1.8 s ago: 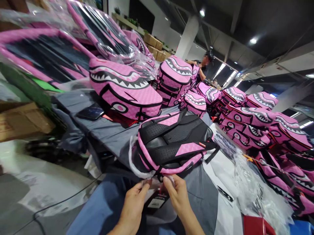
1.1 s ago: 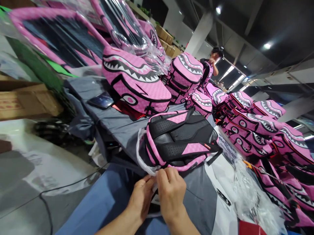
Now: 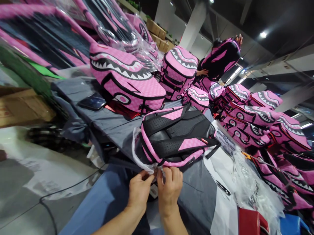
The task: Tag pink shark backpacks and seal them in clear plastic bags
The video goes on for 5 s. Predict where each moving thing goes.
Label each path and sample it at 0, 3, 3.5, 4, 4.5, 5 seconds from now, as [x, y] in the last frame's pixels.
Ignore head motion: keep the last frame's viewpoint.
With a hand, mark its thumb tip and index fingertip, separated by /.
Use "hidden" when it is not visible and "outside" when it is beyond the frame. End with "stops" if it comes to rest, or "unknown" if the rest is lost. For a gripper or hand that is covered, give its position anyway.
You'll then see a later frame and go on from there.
black hang tag in translucent sleeve: [154, 189] hidden [161, 199] [156, 198] [155, 203] [149, 207]
right hand: [164, 169]/[161, 171] outside [164, 182]/[165, 188] [162, 172]/[162, 178] [163, 177]/[160, 177] [159, 174]/[157, 179]

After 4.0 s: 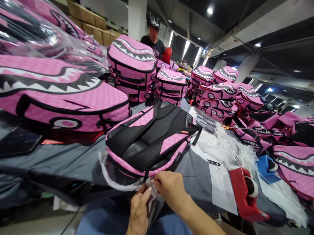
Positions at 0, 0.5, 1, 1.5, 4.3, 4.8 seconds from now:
pink and black shark backpack: [150, 138] [150, 138] [150, 138] [150, 138] [164, 138] [163, 141]
black hang tag in translucent sleeve: [154, 206] [154, 211] [149, 217] [154, 211] hidden hidden
right hand: [153, 179]/[154, 184] [155, 182]/[152, 185] [149, 182]/[150, 187] [155, 178]/[147, 189] [141, 123]/[142, 128] [153, 115]/[151, 110]

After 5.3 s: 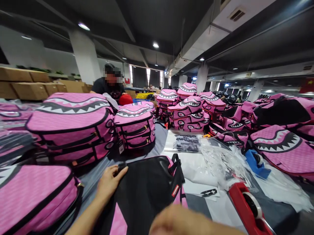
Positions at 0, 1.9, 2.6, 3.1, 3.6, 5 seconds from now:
pink and black shark backpack: [140, 202] [139, 201] [138, 233] [140, 211] [137, 203] [130, 206]
left hand: [129, 165]/[123, 169] [120, 211]/[123, 204] [123, 204]/[124, 195] [141, 176]/[136, 166] [147, 190]/[142, 176] unknown
right hand: [152, 213]/[153, 211] [148, 169]/[151, 157] [157, 192]/[154, 182] [147, 171]/[150, 168] [158, 164]/[155, 158] [112, 194]/[111, 181]

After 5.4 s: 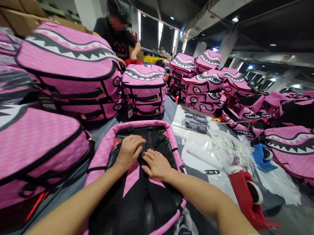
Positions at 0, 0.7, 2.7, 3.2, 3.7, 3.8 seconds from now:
pink and black shark backpack: [139, 176] [141, 180] hidden hidden [143, 191] [143, 191]
clear plastic bag: hidden hidden [189, 127] [195, 126] [172, 147] [164, 153]
left hand: [141, 145]/[146, 144] [150, 183]/[153, 185] unknown
right hand: [141, 167]/[141, 157] outside/[129, 232] [182, 128]/[183, 129] [184, 121]/[184, 123] [146, 173]/[146, 176] [157, 159]/[158, 166]

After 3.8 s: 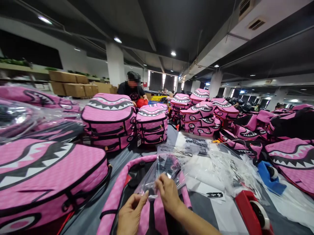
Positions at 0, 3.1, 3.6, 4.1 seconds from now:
pink and black shark backpack: [145, 204] hidden [142, 187] [143, 176]
clear plastic bag: [164, 171] hidden [141, 201] [137, 196]

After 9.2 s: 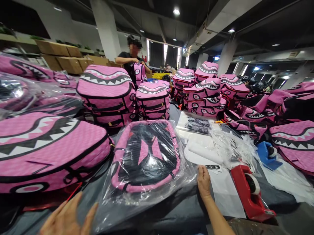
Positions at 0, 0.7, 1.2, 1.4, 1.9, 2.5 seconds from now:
right hand: [200, 166]/[197, 170] [200, 166]/[196, 170] [201, 164]/[200, 171] [238, 179]/[238, 180] [263, 200]/[261, 205] [225, 204]/[226, 211]

